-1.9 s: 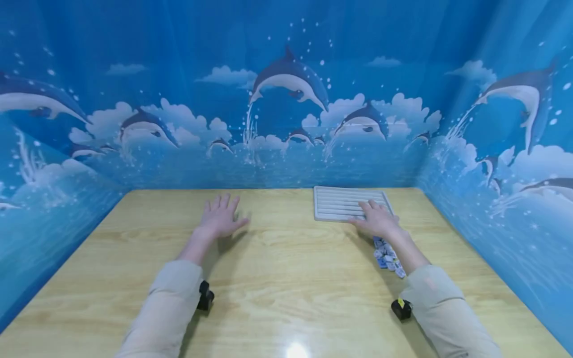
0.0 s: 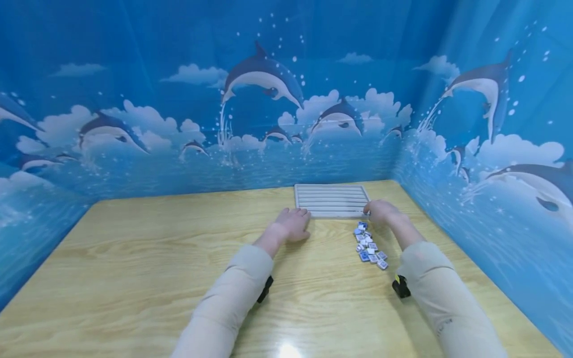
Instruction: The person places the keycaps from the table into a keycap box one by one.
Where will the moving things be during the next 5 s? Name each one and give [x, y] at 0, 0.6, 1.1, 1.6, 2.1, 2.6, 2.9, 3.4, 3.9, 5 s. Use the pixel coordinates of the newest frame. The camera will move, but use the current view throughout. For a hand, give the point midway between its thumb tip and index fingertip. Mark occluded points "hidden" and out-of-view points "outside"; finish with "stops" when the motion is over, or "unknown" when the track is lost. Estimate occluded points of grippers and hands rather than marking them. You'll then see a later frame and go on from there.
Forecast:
gray slotted keycap tray: [332, 201] [325, 202] [308, 206] [298, 210] [290, 215] [282, 221] [279, 224] [277, 228] [276, 232] [277, 234]
left hand: [309, 222] [305, 225] [289, 228] [277, 230] [267, 235] [257, 244] [254, 247] [252, 252] [243, 256] [259, 253]
right hand: [367, 215] [360, 218] [347, 221] [336, 227] [325, 232] [323, 238] [323, 238] [321, 243] [320, 246] [319, 251]

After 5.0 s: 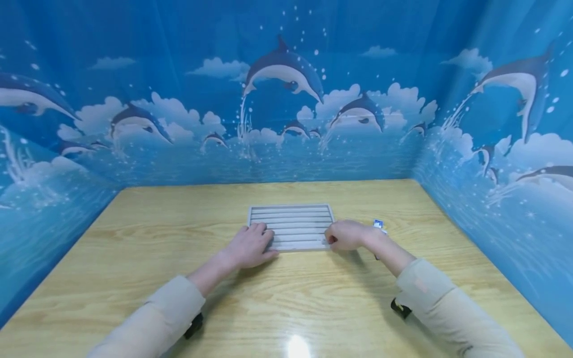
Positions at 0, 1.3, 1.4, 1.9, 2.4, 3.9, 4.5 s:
right hand: [333, 247] [335, 249] [334, 245] [348, 222] [362, 212] [372, 220] [371, 215]

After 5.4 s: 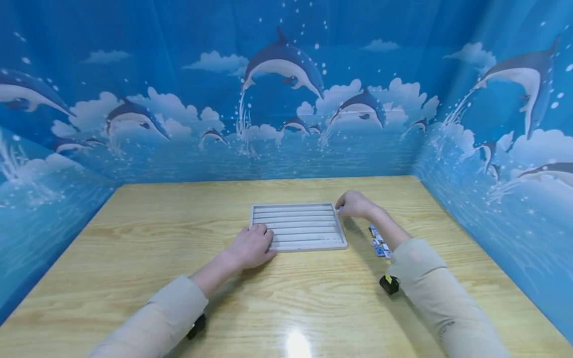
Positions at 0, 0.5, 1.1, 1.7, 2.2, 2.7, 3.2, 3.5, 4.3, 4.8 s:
blue keycap: [338, 209] [329, 202] [317, 205] [304, 202] [285, 202] [278, 202] [267, 203] [263, 207] stops
right hand: [337, 211] [326, 204] [315, 208] [300, 203] [281, 203] [274, 203] [263, 204] [261, 209] stops

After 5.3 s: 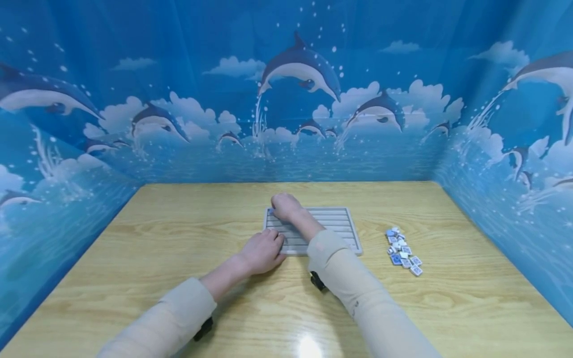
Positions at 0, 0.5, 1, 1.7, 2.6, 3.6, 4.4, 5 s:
right hand: [274, 212] [272, 210] [280, 208] [312, 211] [368, 218] [395, 230] [390, 221] [378, 214]

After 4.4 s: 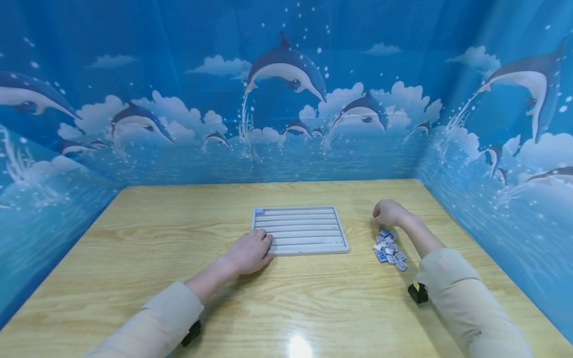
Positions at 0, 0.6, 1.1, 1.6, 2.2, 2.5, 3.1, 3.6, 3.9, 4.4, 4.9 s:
white keycap: [373, 219] [365, 213] [354, 209] [344, 208] [328, 207] [322, 209] [308, 210] [295, 208] [289, 210] [277, 210] [272, 210]
right hand: [376, 219] [364, 213] [351, 210] [340, 210] [321, 210] [317, 212] [304, 210] [293, 211] [287, 212] [276, 211] [271, 211]

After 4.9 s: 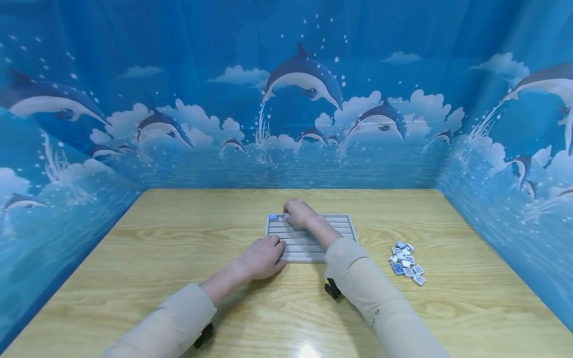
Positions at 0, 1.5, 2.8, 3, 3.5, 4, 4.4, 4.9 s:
right hand: [285, 217] [280, 216] [278, 217] [278, 216] [286, 217] [306, 216] [335, 215] [374, 222]

